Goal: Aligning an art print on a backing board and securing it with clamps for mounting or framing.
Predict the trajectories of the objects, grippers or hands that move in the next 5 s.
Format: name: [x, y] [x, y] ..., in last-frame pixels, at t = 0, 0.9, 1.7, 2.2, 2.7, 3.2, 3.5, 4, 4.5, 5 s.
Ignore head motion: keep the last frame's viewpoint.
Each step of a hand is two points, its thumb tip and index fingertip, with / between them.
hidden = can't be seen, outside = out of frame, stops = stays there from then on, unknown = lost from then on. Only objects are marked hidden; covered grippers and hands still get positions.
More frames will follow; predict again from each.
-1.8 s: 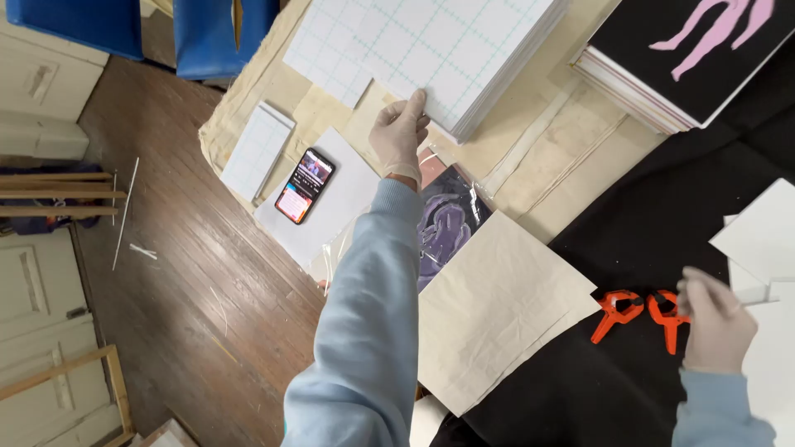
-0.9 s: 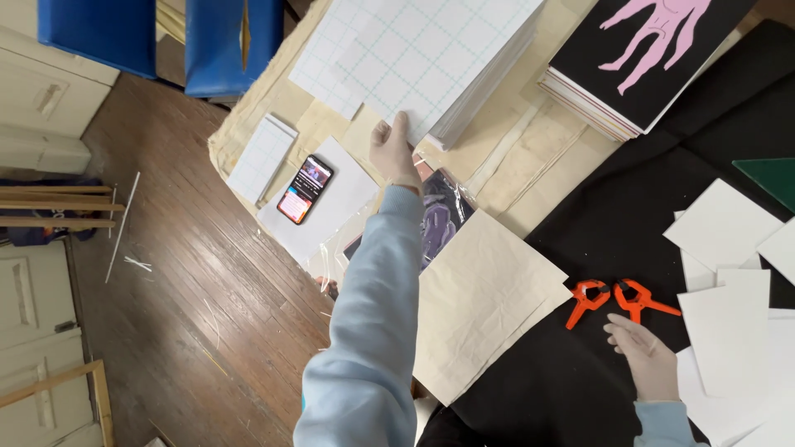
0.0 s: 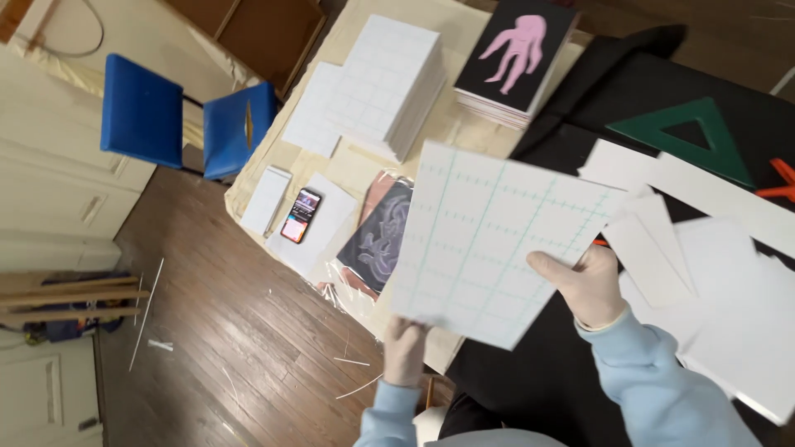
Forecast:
white backing board with green grid: [491, 242] outside [683, 311] [622, 241] [633, 278] [642, 302] [653, 337] [631, 326] stops
left hand: [420, 328]/[415, 299] [640, 397]/[633, 357] [624, 312]/[617, 290] [574, 235]/[576, 226] [580, 265]/[586, 253] [595, 289]/[600, 269] [615, 305]/[614, 286] [601, 301]/[587, 273] [589, 393]/[604, 355] [592, 393]/[605, 359]
right hand: [536, 259]/[535, 249] outside [772, 337]/[756, 321] [682, 261]/[671, 255] [733, 272]/[732, 251] [667, 398]/[700, 365] [656, 431]/[676, 404] [643, 414]/[647, 397] [631, 414]/[640, 390] [628, 414]/[633, 388]

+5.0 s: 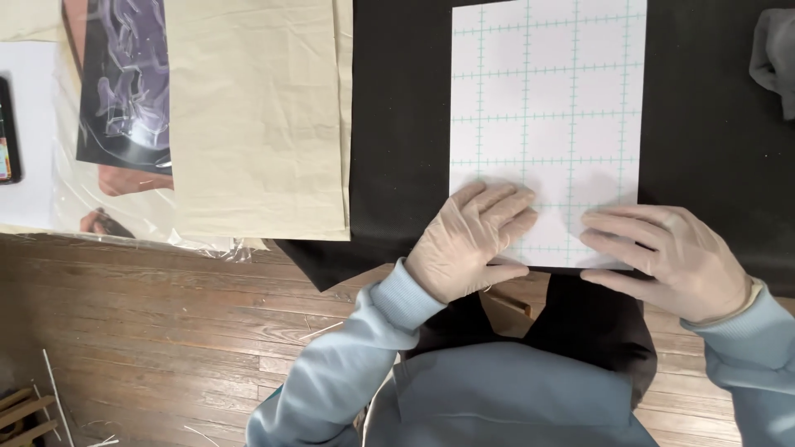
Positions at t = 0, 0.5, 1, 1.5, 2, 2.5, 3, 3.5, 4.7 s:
white backing board with green grid: [547, 134] [546, 151] [539, 145] [540, 146] [537, 144] [537, 143] [537, 141] [537, 142] [552, 133]
left hand: [525, 270]/[525, 207] [525, 283]/[528, 217] [545, 280]/[536, 206] [543, 273]/[536, 206] [544, 272]/[532, 206] [543, 273]/[531, 206] [542, 275]/[531, 203] [545, 267]/[530, 201] [551, 314]/[559, 266]
right hand: [592, 275]/[586, 231] [596, 285]/[589, 240] [572, 282]/[576, 228] [579, 280]/[577, 230] [574, 276]/[572, 229] [585, 274]/[579, 235] [588, 269]/[586, 251] [580, 253]/[589, 242] [594, 244]/[602, 232]

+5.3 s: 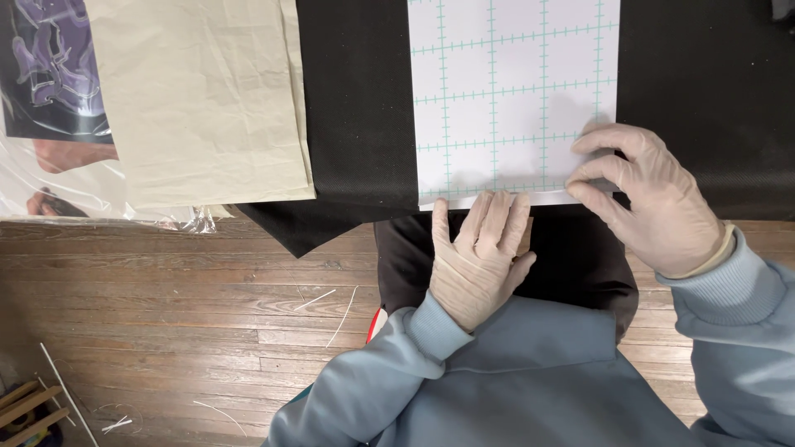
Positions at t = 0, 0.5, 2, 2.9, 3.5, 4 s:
white backing board with green grid: [515, 72] [512, 76] [522, 80] [521, 84] [522, 85] [519, 91]
left hand: [531, 255]/[525, 199] [531, 253]/[523, 193] [520, 253]/[512, 188] [523, 252]/[515, 187] [518, 251]/[508, 191] [477, 224]/[500, 190]
right hand: [572, 193]/[581, 177] [566, 237]/[569, 210] [521, 259]/[543, 193] [521, 260]/[544, 193] [523, 264]/[533, 198] [555, 238]/[534, 199]

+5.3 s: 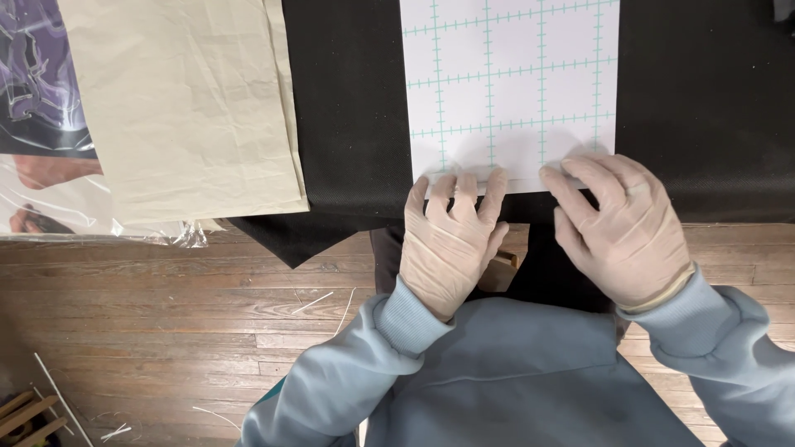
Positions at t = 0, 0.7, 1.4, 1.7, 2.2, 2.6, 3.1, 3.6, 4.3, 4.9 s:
white backing board with green grid: [512, 65] [495, 59] [490, 58] [499, 54] [518, 52] [517, 54] [523, 44] [515, 50] [518, 11] [532, 66]
left hand: [501, 222]/[498, 168] [486, 219]/[466, 168] [456, 211]/[433, 173] [458, 211]/[431, 147] [458, 207]/[446, 128] [459, 209]/[445, 106] [442, 199]/[442, 103] [446, 205]/[446, 118] [510, 260]/[500, 202] [492, 262]/[469, 197]
right hand: [564, 209]/[550, 173] [588, 192]/[579, 166] [587, 181]/[586, 161] [580, 180]/[565, 162] [512, 181]/[491, 169] [478, 184]/[449, 172] [480, 186]/[452, 167] [590, 188]/[571, 164] outside outside

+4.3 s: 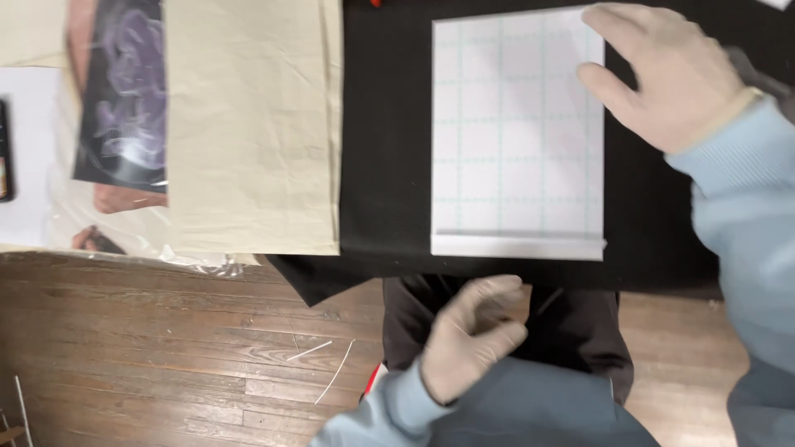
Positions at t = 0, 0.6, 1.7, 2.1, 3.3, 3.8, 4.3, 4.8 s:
white backing board with green grid: [518, 134] [529, 170] [207, 252] [48, 292] [261, 23] [465, 88] [540, 96] [542, 101]
white rectangular card piece: hidden hidden outside outside [706, 70] [714, 124] [738, 123] [738, 123]
left hand: [517, 325]/[507, 274] [503, 325]/[480, 269] unknown
right hand: [589, 70]/[598, 14] [584, 59]/[575, 42] outside [685, 44]/outside [756, 130]/outside [723, 190]/[791, 136] [596, 242]/[610, 174] [603, 228]/[610, 191]

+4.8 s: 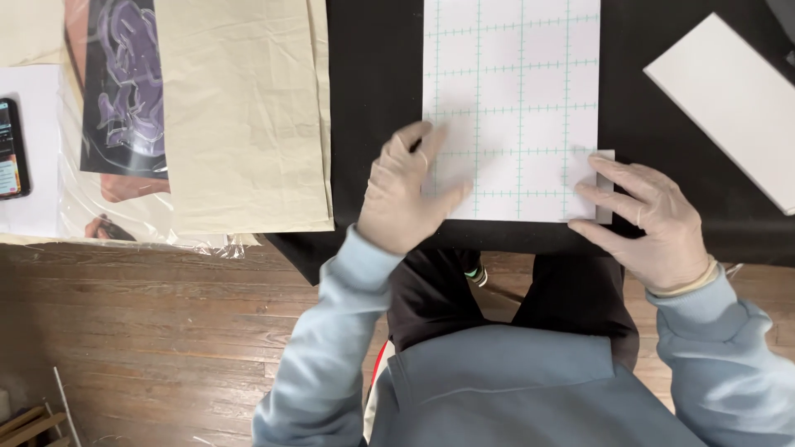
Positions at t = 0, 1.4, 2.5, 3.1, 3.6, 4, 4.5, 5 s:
white backing board with green grid: [512, 93] [476, 109] [484, 134] [480, 133] [483, 130] [481, 132] [343, 250] [343, 250]
left hand: [461, 178]/[419, 121] [428, 250]/[417, 200] [439, 241]/[428, 194] [441, 240]/[430, 192] [441, 240]/[428, 192] [440, 240]/[427, 193] [444, 246]/[421, 200] [316, 287]/[311, 283]
right hand: [574, 225]/[581, 188] [571, 267]/[568, 239] [572, 234]/[575, 215] [573, 231]/[575, 213] [569, 232]/[572, 213] [568, 232]/[570, 212] [575, 251]/[579, 221] [286, 30]/outside

